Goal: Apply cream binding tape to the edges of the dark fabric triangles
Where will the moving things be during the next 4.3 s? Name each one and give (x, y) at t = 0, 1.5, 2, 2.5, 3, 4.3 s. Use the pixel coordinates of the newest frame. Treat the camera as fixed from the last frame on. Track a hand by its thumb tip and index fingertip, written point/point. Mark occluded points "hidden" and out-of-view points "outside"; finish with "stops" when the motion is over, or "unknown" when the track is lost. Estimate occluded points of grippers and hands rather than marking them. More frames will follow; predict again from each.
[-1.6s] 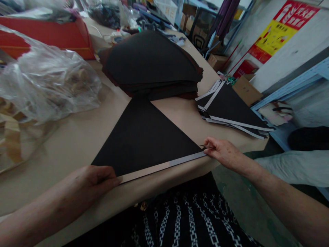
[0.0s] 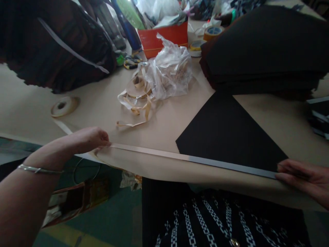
cream binding tape strip: (180, 157) (140, 148) (123, 149) (118, 152) (117, 149) (112, 166)
yellow-handled knife: (285, 167) (194, 175) (187, 148) (191, 170) (191, 171) (193, 173)
left hand: (110, 144)/(105, 149) (95, 137)/(74, 141) (168, 154)/(167, 154) (168, 156)/(168, 153) (168, 154)/(166, 155) (180, 165)/(176, 173)
right hand: (275, 177)/(281, 181) (197, 172)/(182, 161) (190, 152)/(192, 159) (185, 160)/(179, 149) stops

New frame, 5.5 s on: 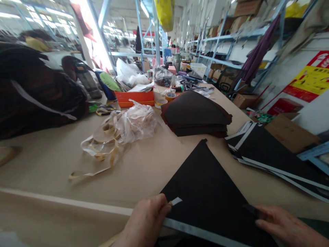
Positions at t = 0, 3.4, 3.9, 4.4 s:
cream binding tape strip: (103, 208) (150, 239) outside outside
yellow-handled knife: (252, 210) (211, 138) (184, 165) (165, 185)
right hand: (256, 220)/(254, 221) (210, 144)/(211, 142) (184, 172)/(186, 173) (167, 194)/(169, 197)

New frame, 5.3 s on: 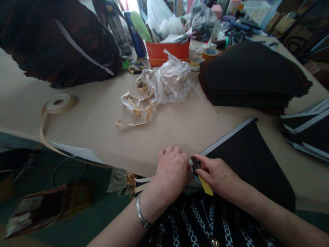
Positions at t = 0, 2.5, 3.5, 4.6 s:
black fabric triangle with maroon back: (252, 70) (254, 64) (236, 128) (223, 126)
cream binding tape strip: (145, 180) (171, 143) (174, 137) (235, 158)
yellow-handled knife: (203, 180) (296, 82) hidden (262, 143)
left hand: (187, 163)/(184, 167) (171, 146)/(168, 147) (174, 142)/(170, 146) (218, 165)/(206, 170)
right hand: (197, 171)/(190, 160) (285, 90)/(288, 77) (247, 150)/(231, 147) (257, 156)/(261, 158)

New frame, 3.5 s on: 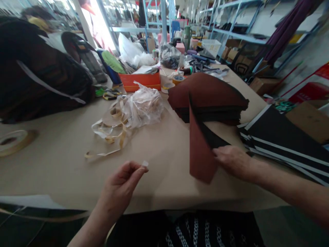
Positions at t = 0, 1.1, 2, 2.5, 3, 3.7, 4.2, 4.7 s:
black fabric triangle with maroon back: (203, 144) (194, 144) stops
cream binding tape strip: (145, 165) (204, 174) (206, 166) (207, 167) (196, 168) (163, 171) (151, 172) (126, 172)
yellow-handled knife: hidden (222, 156) (249, 161) (252, 161) (230, 161) (234, 162) (235, 162) (180, 173)
left hand: (144, 171)/(142, 174) (191, 185)/(180, 193) (179, 167)/(171, 174) (179, 167)/(172, 173) (172, 170)/(165, 174) (97, 171)/(86, 178) (68, 172)/(43, 183) unknown
right hand: (217, 162)/(204, 161) (220, 169)/(224, 170) (247, 165)/(247, 169) (249, 165)/(249, 163) (234, 167)/(233, 169) (232, 168)/(232, 170) (233, 170)/(232, 170) (185, 174)/(179, 177)

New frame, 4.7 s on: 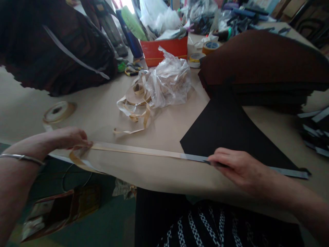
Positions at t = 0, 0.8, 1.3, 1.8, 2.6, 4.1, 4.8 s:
black fabric triangle with maroon back: (231, 132) (231, 132) (231, 132) (231, 132) (231, 132) (240, 182) (239, 176)
cream binding tape strip: (152, 152) (129, 147) (120, 151) (123, 149) (123, 160) (145, 158) (223, 169)
yellow-handled knife: (212, 163) (202, 165) (196, 170) (196, 172) hidden (307, 174) (239, 156)
right hand: (219, 165)/(209, 166) (194, 156)/(192, 161) (191, 162)/(186, 151) (191, 162)/(185, 152) unknown

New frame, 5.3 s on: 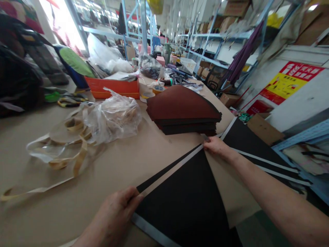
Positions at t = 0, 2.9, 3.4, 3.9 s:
cream binding tape strip: (172, 170) hidden outside outside
yellow-handled knife: hidden hidden (135, 188) (141, 174)

